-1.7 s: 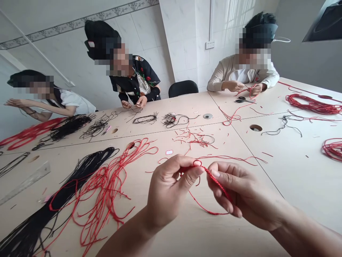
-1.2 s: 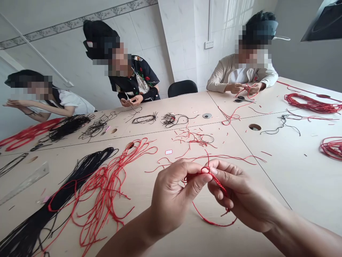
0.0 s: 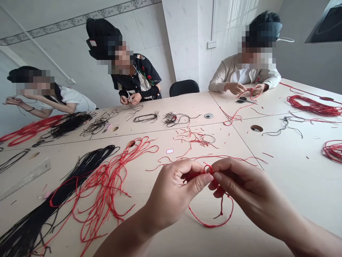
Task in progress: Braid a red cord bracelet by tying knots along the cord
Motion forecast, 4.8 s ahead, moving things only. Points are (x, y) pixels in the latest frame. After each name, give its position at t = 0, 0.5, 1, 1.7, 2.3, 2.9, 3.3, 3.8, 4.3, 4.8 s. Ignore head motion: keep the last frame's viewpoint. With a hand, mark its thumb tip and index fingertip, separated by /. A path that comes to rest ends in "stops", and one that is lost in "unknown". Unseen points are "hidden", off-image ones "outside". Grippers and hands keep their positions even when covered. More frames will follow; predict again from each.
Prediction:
red braided cord bracelet: (212, 176) (211, 174) (221, 185) (224, 194) (225, 198) (225, 195) (225, 195) (216, 178) (207, 166) (203, 160)
left hand: (215, 176)/(212, 185) (215, 179)/(216, 181) (222, 199)/(219, 202) (227, 203)/(232, 207) (222, 212)/(231, 213) (227, 213)/(233, 208) (222, 192)/(218, 200) (215, 175)/(211, 182) (204, 161)/(200, 170) (201, 158)/(195, 165)
right hand: (211, 171)/(209, 181) (213, 165)/(211, 173) (227, 158)/(233, 171) (232, 175)/(238, 184) (231, 172)/(237, 181) (227, 170)/(236, 178) (220, 170)/(229, 178) (206, 181)/(215, 195) (219, 181)/(213, 176) (224, 179)/(221, 189)

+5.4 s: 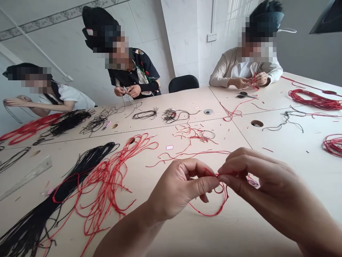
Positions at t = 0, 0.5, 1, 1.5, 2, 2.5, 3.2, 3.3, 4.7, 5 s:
red braided cord bracelet: (218, 180) (219, 182) (219, 181) (217, 177) (210, 177) (211, 170) (210, 175) (206, 173) (194, 181) (205, 183)
left hand: (224, 182)/(219, 182) (223, 182)/(215, 181) (220, 177)/(213, 179) (212, 167)/(207, 172) (211, 167)/(205, 172) (212, 165)/(206, 171) (210, 161)/(208, 167) (203, 152)/(200, 160) (186, 143)/(182, 154) (188, 147)/(196, 151)
right hand: (223, 171)/(222, 182) (226, 172)/(218, 179) (220, 170)/(218, 178) (215, 172)/(216, 184) (214, 178)/(212, 184) (220, 173)/(214, 180) (229, 178)/(223, 189) (228, 180)/(224, 192) (219, 180)/(215, 180) (211, 178)/(218, 194)

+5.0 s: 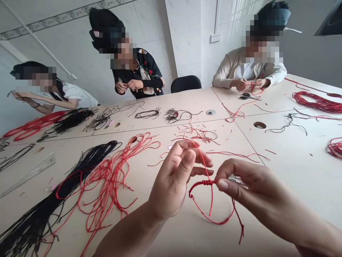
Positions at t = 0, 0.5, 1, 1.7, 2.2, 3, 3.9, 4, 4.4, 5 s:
red braided cord bracelet: (208, 183) (223, 186) (222, 187) (220, 177) (221, 184) (222, 178) (220, 177) (221, 175) (222, 179) (222, 179)
left hand: (193, 147)/(200, 151) (223, 185)/(215, 194) (223, 185)/(213, 194) (216, 173)/(219, 186) (231, 201)/(222, 187) (226, 188)/(215, 180) (217, 176)/(212, 182) (213, 174)/(214, 180) (223, 180)/(222, 186) (216, 182)/(226, 185)
right hand: (214, 178)/(221, 194) (225, 170)/(213, 167) (226, 162)/(219, 175) (225, 159)/(225, 165) (227, 162)/(224, 165) (227, 182)/(227, 197) (227, 168)/(225, 175) (228, 161)/(224, 174) (220, 169)/(216, 171) (219, 167)/(214, 179)

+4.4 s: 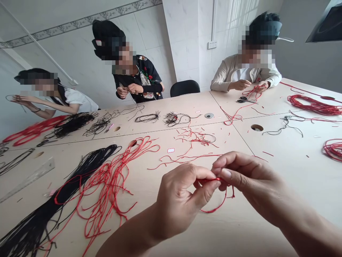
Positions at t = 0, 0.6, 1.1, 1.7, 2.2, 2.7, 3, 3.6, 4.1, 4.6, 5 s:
red braided cord bracelet: (219, 181) (219, 181) (218, 178) (219, 183) (217, 182) (225, 197) (227, 199) (227, 197) (229, 192) (231, 194) (221, 184)
left hand: (219, 181)/(219, 187) (213, 183)/(223, 186) (231, 187)/(211, 183) (227, 188)/(213, 181) (230, 194)/(220, 191) (233, 212)/(233, 212) (236, 211)/(234, 214) (235, 211)/(237, 209) (242, 212)/(236, 212) (242, 222)/(242, 212) (216, 187)/(214, 191)
right hand: (217, 170)/(213, 173) (215, 168)/(212, 180) (213, 176)/(215, 180) (215, 175)/(215, 186) (222, 164)/(224, 175) (230, 179)/(233, 189) (225, 181)/(233, 189) (227, 183)/(233, 189) (230, 168)/(237, 181) (231, 171)/(235, 182) (240, 175)/(222, 184)

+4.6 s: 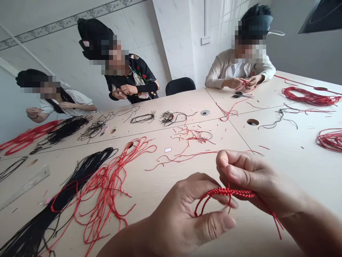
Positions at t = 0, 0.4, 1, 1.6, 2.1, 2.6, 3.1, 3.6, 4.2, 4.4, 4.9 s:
red braided cord bracelet: (226, 192) (216, 183) (213, 188) (212, 189) (216, 190) (213, 183) (203, 168) (211, 177) (212, 180) (213, 182) (212, 185)
left hand: (238, 219)/(238, 209) (211, 185)/(209, 190) (202, 188)/(217, 185) (203, 189)/(212, 190) (213, 188)/(213, 194) (206, 178)/(208, 182) (201, 165)/(195, 169) (212, 174)/(207, 175) (223, 188)/(210, 180) (221, 183)/(211, 179) (222, 187)/(211, 181)
right hand: (223, 169)/(230, 179) (233, 173)/(217, 182) (213, 186)/(223, 200) (208, 187)/(217, 203) (202, 197)/(214, 200) (212, 183)/(222, 202) (204, 179)/(202, 185) (223, 171)/(213, 176) (219, 171)/(214, 183) (220, 173)/(211, 185) (217, 177)/(215, 188)

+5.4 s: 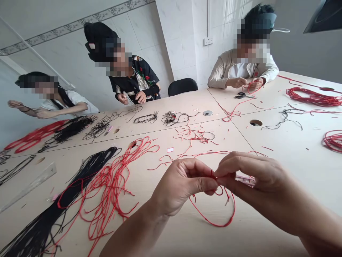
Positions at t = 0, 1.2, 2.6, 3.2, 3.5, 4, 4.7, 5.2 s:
red braided cord bracelet: (218, 183) (204, 180) (219, 181) (215, 182) (215, 186) (207, 175) (205, 167) (207, 171)
left hand: (227, 184)/(217, 179) (213, 179)/(217, 179) (208, 180)/(219, 174) (214, 178)/(206, 172) (210, 182)/(210, 179) (213, 172)/(201, 165) (209, 159)/(202, 160) (209, 164)/(203, 161)
right hand: (222, 174)/(221, 186) (225, 176)/(207, 179) (212, 170)/(218, 183) (207, 175)/(221, 190) (208, 175)/(215, 194) (211, 172)/(214, 184) (214, 173)/(206, 172) (219, 171)/(210, 178)

